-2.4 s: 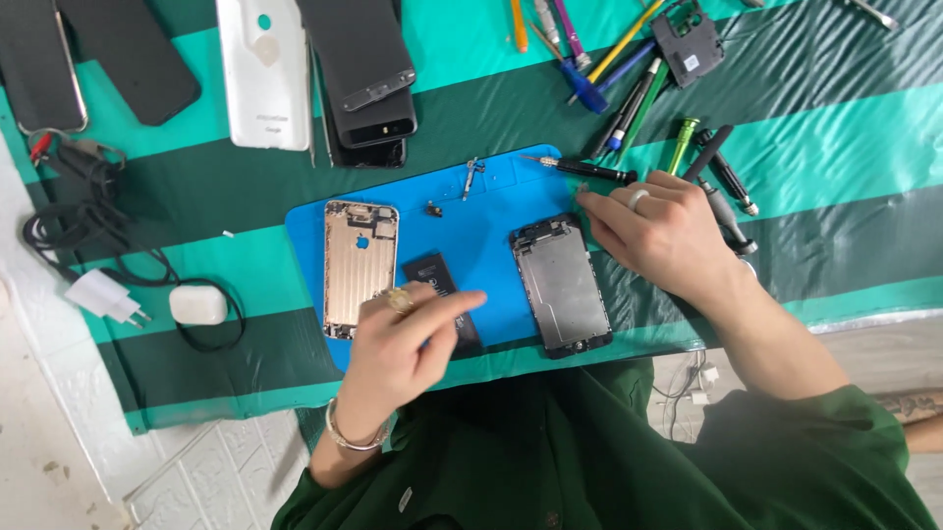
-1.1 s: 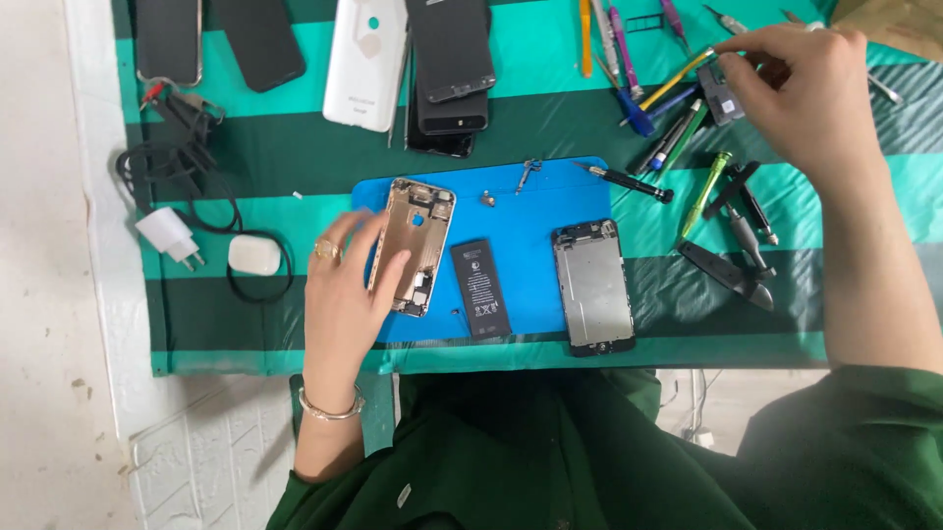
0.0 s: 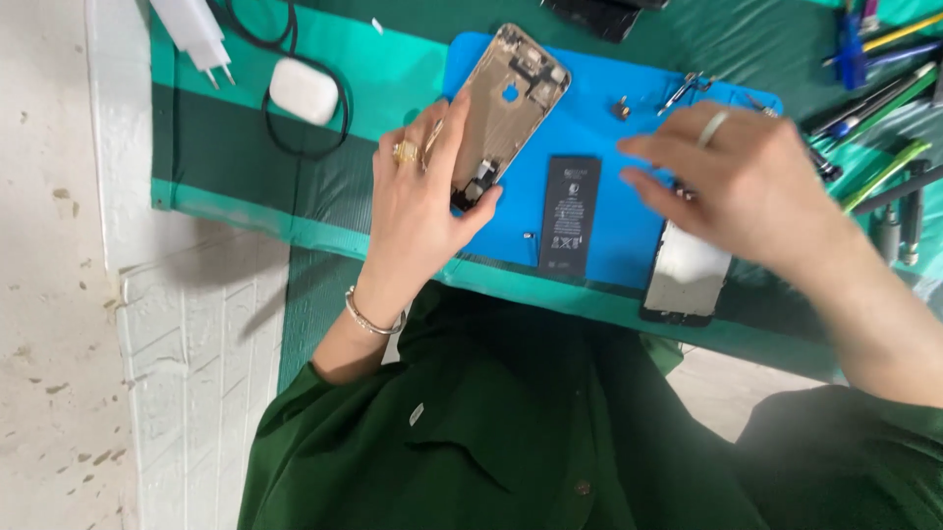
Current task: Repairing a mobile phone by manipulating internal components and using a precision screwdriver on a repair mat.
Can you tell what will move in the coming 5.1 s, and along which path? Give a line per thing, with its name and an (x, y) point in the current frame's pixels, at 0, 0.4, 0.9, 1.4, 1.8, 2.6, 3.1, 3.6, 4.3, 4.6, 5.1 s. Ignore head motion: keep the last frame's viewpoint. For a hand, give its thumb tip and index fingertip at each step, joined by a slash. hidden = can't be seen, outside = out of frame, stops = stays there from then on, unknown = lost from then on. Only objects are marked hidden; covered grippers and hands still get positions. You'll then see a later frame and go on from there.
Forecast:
gold phone rear housing: (501, 115) (504, 140) (527, 156) (549, 152) (547, 153) (541, 151) (542, 150) (542, 150) (541, 154) (533, 155) (532, 154)
black phone battery: (569, 218) (563, 224) (537, 178) (543, 161) (541, 164) (526, 153) (529, 156) (529, 149) (520, 144) (487, 141) (476, 140)
left hand: (500, 185)/(463, 99) (490, 192)/(469, 127) (478, 196)/(488, 151) (507, 168)/(515, 129) (543, 148)/(546, 113) (560, 169)/(550, 107) (535, 161)/(526, 105) (540, 209)/(537, 166) (543, 164)/(499, 135) (474, 150)/(474, 108) (465, 150)/(458, 107)
right hand: (624, 174)/(628, 151) (552, 289)/(548, 181) (523, 245)/(528, 150) (714, 113)/(739, 77) (716, 62)/(727, 66) (706, 84)/(709, 71) (783, 69)/(814, 111) unknown

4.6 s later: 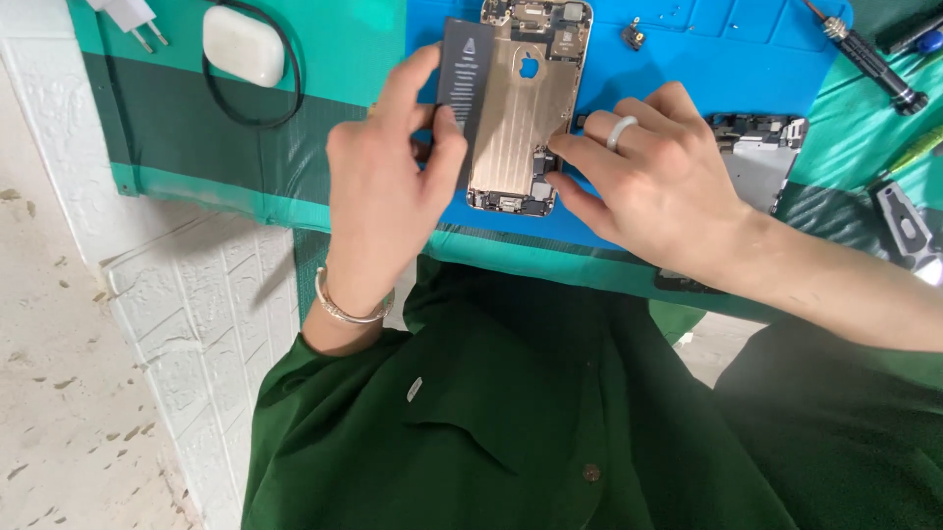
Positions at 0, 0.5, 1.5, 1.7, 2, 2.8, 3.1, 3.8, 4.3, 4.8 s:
gold phone rear housing: (526, 109) (524, 108) (542, 115) (554, 105) (554, 105) (554, 105) (554, 105) (538, 109) (485, 70) (482, 59)
black phone battery: (461, 100) (447, 102) (470, 109) (488, 108) (537, 110) (528, 77) (537, 106) (535, 103) (483, 62) (479, 61)
phone screen assembly with silver backplate: (741, 194) (741, 194) (741, 194) (741, 194) (741, 194) (741, 194) (741, 194) (741, 216) (742, 211) (739, 189)
left hand: (446, 113)/(441, 57) (431, 117)/(415, 60) (447, 119)/(435, 63) (470, 118)/(458, 57) (522, 129)/(522, 67) (515, 108)/(520, 40) (529, 137)/(526, 50) (590, 184)/(517, 87) (514, 143)/(474, 65) (599, 126)/(606, 105)
right hand: (549, 169)/(561, 141) (582, 150)/(591, 131) (582, 117)/(565, 80) (643, 92)/(627, 44) (758, 52)/outside (781, 77)/(782, 14) (822, 65)/(817, 6) (705, 286)/(745, 125) (733, 223)/(786, 72) (801, 146)/(821, 62)

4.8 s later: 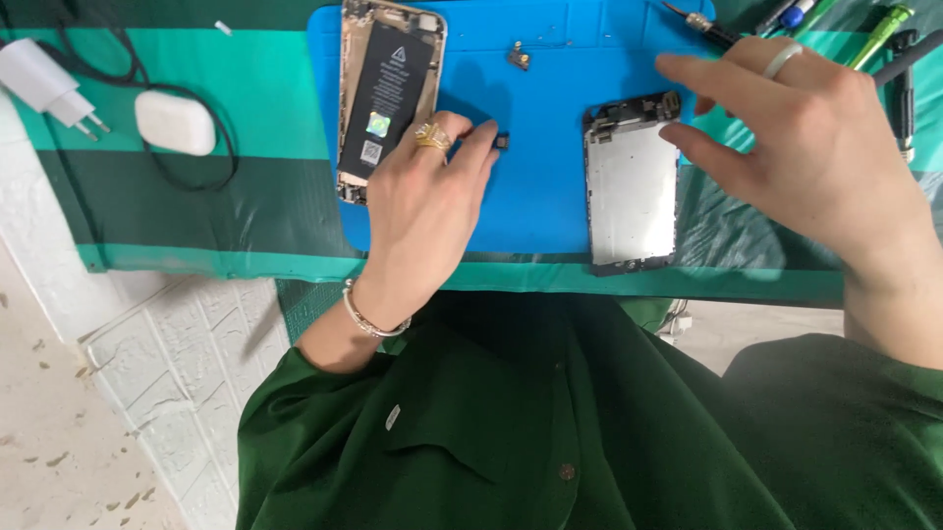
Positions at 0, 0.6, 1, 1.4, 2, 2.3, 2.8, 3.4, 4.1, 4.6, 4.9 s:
phone screen assembly with silver backplate: (632, 184) (645, 172) (674, 160) (672, 164) (665, 159) (659, 156) (661, 152) (662, 154) (655, 160) (648, 163) (645, 163)
small black earpiece speaker: (501, 141) (588, 141) (658, 141) (705, 108) (688, 106) (673, 112) (684, 107) (697, 103) (664, 111) (630, 113) (630, 112)
left hand: (490, 148)/(489, 129) (550, 129)/(550, 137) (680, 134)/(686, 99) (672, 110)/(670, 69) (656, 91)/(652, 81) (646, 85)/(645, 76) (655, 91)/(660, 67) (652, 84)/(654, 70) (647, 87)/(651, 69) (643, 82)/(646, 64) (640, 82)/(643, 64)
right hand: (678, 137)/(670, 61) (659, 115)/(672, 83) (687, 150)/(689, 115) (727, 98)/(738, 85) (702, 102)/(712, 76) (682, 114)/(697, 82) (713, 85)/(705, 73) (719, 93)/(711, 69) (681, 102)/(689, 87) (652, 102)/(653, 79) (647, 103)/(661, 86)

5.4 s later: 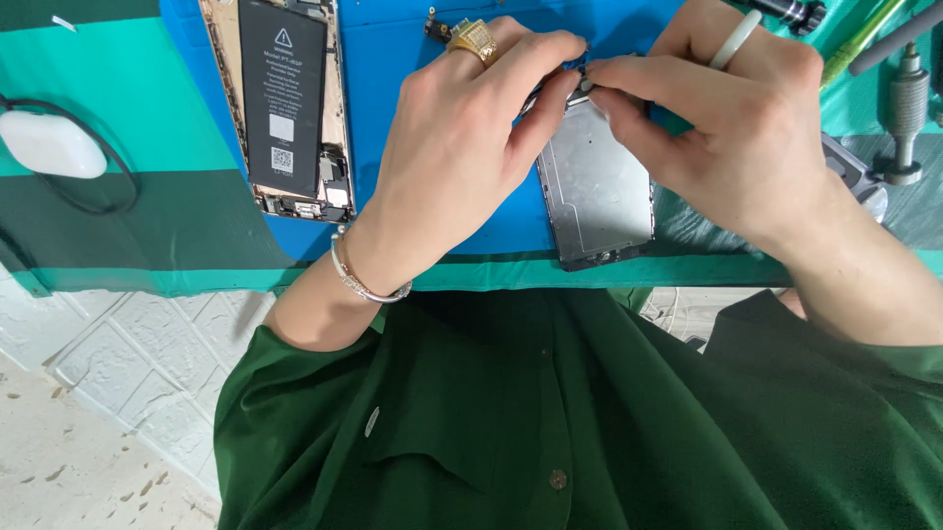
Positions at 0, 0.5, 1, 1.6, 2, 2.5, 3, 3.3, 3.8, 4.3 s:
phone screen assembly with silver backplate: (594, 168) (597, 169) (600, 167) (601, 165) (602, 161) (604, 155) (603, 145) (602, 143) (601, 148) (609, 154)
left hand: (573, 75)/(574, 50) (576, 78)/(578, 52) (580, 82)/(582, 53) (575, 81)/(578, 51) (576, 96)/(584, 63) (583, 113)/(573, 98) (579, 112)/(562, 100) (577, 103)/(562, 94) (570, 83)/(570, 77) (570, 77)/(564, 80)
right hand: (598, 89)/(603, 69) (598, 92)/(606, 64) (641, 59)/(654, 45) (607, 113)/(610, 91) (618, 101)/(637, 69) (613, 106)/(621, 72) (613, 105)/(622, 81) (610, 119)/(616, 94) (611, 95)/(613, 54) (598, 96)/(603, 56)

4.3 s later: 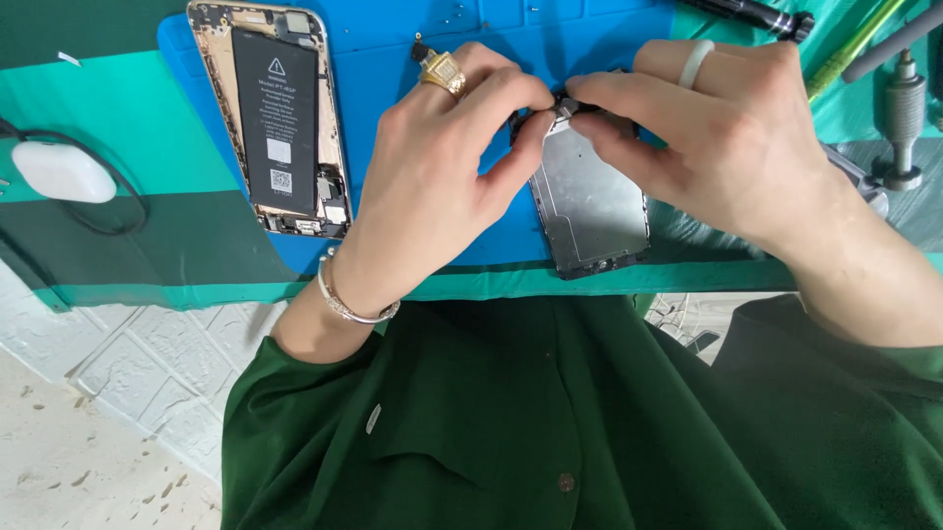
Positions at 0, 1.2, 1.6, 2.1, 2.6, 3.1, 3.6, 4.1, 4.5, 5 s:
phone screen assembly with silver backplate: (588, 180) (595, 180) (593, 161) (594, 157) (595, 158) (592, 162) (595, 169) (599, 174) stops
left hand: (544, 110)/(538, 114) (561, 136)/(560, 112) (552, 127)/(553, 105) (551, 93)/(555, 92) (546, 101)/(551, 88) (547, 105)/(549, 93) (554, 113)/(550, 111) (527, 114)/(552, 108) (530, 121)/(554, 109) (542, 110)/(557, 109)
right hand: (578, 121)/(580, 83) (595, 117)/(611, 77) (595, 121)/(603, 100) (608, 110)/(603, 96) (599, 121)/(578, 96) (588, 123)/(576, 101) (623, 103)/(576, 90) (631, 119)/(585, 87) (630, 129)/(598, 88) (605, 149)/(600, 116)

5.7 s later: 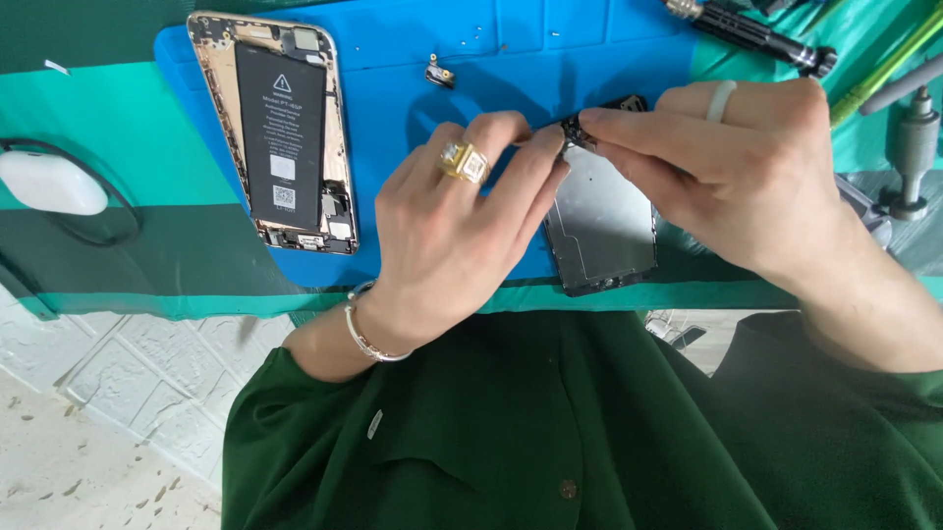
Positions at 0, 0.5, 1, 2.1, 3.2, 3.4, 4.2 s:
phone screen assembly with silver backplate: (600, 199) (592, 182) (586, 174) (595, 185) (599, 186) (602, 184) (600, 177)
left hand: (560, 149)/(552, 137) (539, 131)/(557, 125) (560, 122)/(566, 88) (560, 129)/(569, 120) (576, 123)/(570, 110) (572, 126)/(565, 121) (579, 115)/(574, 97)
right hand: (600, 145)/(595, 116) (597, 151)/(596, 117) (594, 148)/(598, 118) (607, 134)/(598, 107) (604, 157)/(605, 137) (598, 162)/(596, 149) (599, 148)/(616, 113)

